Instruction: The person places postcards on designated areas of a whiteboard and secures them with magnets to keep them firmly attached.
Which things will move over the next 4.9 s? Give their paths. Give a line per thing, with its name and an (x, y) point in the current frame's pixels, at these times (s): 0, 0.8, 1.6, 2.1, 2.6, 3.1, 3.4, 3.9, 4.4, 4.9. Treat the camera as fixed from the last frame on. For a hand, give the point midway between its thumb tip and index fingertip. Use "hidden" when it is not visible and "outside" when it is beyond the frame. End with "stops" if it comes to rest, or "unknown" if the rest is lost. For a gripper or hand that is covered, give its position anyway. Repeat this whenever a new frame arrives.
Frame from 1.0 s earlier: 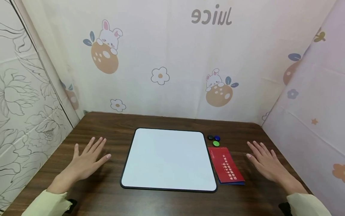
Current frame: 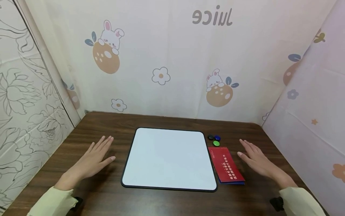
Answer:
left hand: (118, 148) (124, 149) (131, 149) (134, 148) unknown
right hand: (245, 148) (236, 150) (233, 152) (231, 154) (231, 154) (233, 157) (233, 159) (233, 158) (234, 158) (236, 157)

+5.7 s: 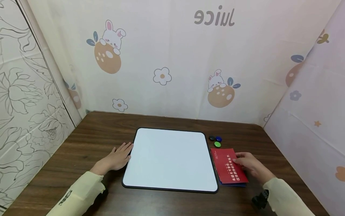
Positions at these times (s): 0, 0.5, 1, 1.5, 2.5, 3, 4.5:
red postcard with two lines of white text: (229, 165) (229, 165) (229, 163) (225, 161) (214, 159) (210, 161) (202, 161)
right hand: (240, 158) (242, 159) (242, 157) (238, 156) (227, 154) (222, 155) (215, 155)

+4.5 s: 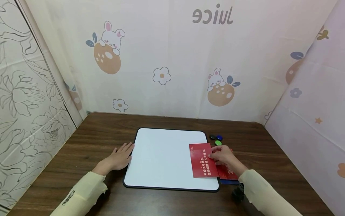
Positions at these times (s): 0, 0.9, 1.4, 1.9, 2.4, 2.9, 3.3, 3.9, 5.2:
right hand: (216, 154) (214, 155) (213, 155) (213, 155) (212, 156) (212, 156) (213, 155) (217, 154) (222, 148)

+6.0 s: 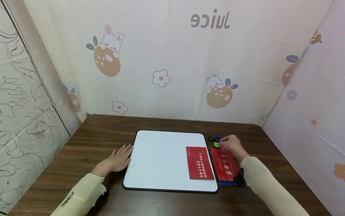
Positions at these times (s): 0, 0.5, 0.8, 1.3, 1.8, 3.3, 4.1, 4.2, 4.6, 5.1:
round green magnet: (217, 145) (217, 145) (216, 144) (216, 144) (216, 144) (212, 143) (206, 142) (205, 143) (202, 143) (199, 144)
right hand: (226, 144) (226, 144) (225, 145) (224, 145) (223, 145) (219, 142) (213, 141) (212, 141) (210, 142) (206, 143)

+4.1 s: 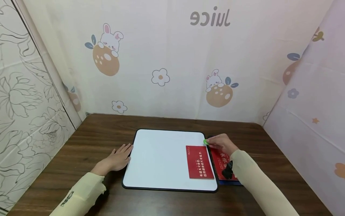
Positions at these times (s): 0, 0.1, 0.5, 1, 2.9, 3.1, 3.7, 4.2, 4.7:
round green magnet: (206, 142) (205, 142) (202, 143) (199, 143) (196, 146) stops
right hand: (213, 140) (212, 141) (209, 142) (206, 142) (203, 144) stops

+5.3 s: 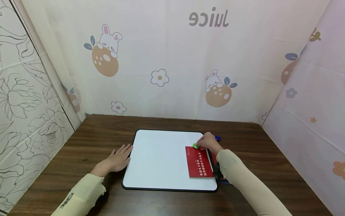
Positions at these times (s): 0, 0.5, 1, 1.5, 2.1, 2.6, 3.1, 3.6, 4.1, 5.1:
red postcard with large calligraphy: (215, 159) (215, 159) (215, 159) (215, 159) (215, 159) (215, 159) (215, 159) (224, 164) stops
right hand: (202, 145) (207, 141) (215, 141) (223, 143) (232, 148) (236, 153) (236, 158) (238, 159) (237, 158) (239, 155)

